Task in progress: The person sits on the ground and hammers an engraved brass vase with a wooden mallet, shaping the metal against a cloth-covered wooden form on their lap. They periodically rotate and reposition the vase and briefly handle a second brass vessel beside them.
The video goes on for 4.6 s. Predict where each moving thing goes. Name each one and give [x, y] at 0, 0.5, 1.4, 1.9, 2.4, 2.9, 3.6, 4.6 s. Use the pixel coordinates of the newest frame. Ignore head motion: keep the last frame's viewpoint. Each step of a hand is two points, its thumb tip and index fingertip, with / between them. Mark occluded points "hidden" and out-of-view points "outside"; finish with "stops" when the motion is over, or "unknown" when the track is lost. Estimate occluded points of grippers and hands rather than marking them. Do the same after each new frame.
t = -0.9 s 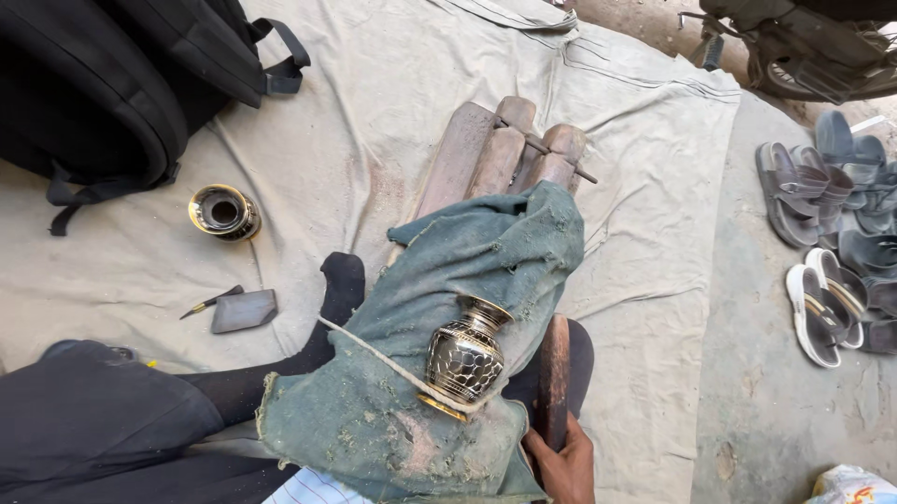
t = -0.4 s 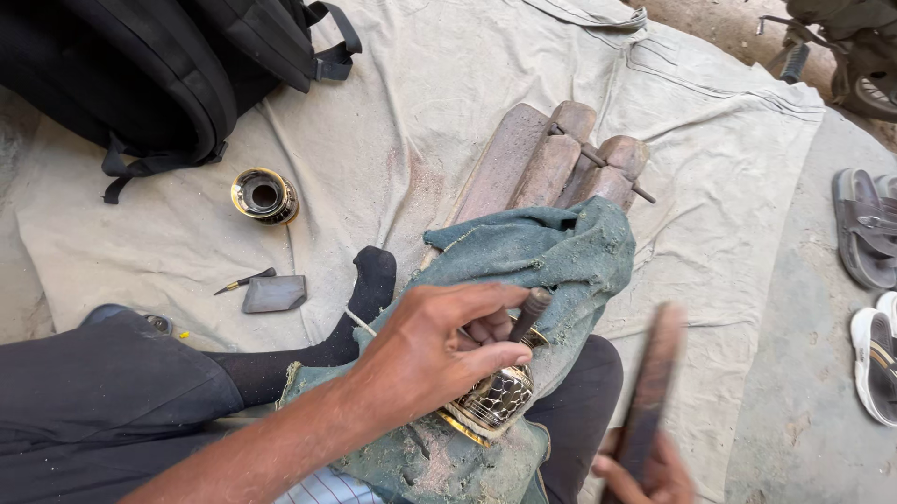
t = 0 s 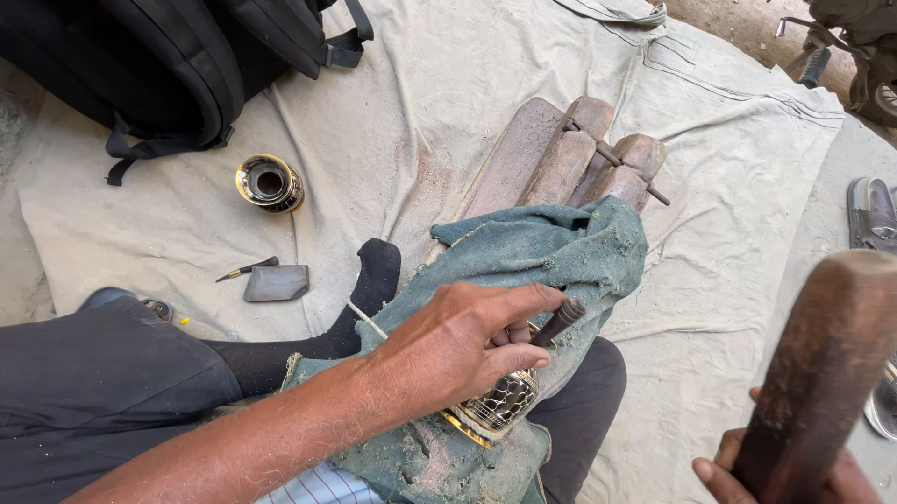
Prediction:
wooden mallet stick: [813, 392] [732, 380] outside [677, 418] [800, 465] [763, 425] [700, 437] [773, 433]
dark metal chisel: [551, 330] [549, 343] [431, 298] [522, 360] [559, 379] [562, 396] [568, 399] [570, 397]
left hand: [543, 366]/[562, 310] [542, 375]/[555, 322] [464, 320]/[451, 299] [516, 397]/[526, 337] [548, 415]/[573, 361] [541, 428]/[576, 386] [542, 429]/[582, 386] [540, 428]/[583, 381]
right hand: [705, 450]/[752, 399] [750, 424]/[763, 377] [781, 429]/[813, 422] [636, 485]/[647, 463] [686, 471]/[719, 454] [704, 481]/[687, 438] [696, 486]/[701, 436] [698, 469]/[719, 453]

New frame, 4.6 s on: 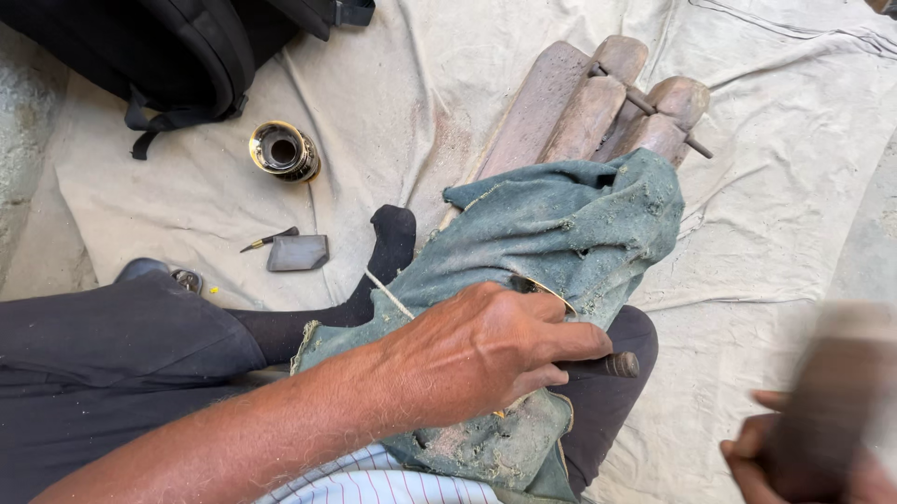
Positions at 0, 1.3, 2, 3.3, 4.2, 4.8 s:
wooden mallet stick: [827, 409] outside [885, 254] [854, 296] [790, 344] [773, 343]
dark metal chisel: [591, 364] [558, 289] [560, 300] [566, 304] stops
left hand: [559, 396]/[607, 348] [561, 326]/[565, 272] [565, 331]/[573, 274] [564, 337]/[576, 279] [564, 340]/[575, 281] [559, 347]/[577, 285]
right hand: [737, 444]/[762, 428] [829, 397]/[840, 347] [859, 382]/[836, 341] [838, 372]/[847, 320] [840, 392]/[856, 335] [838, 400]/[846, 346]

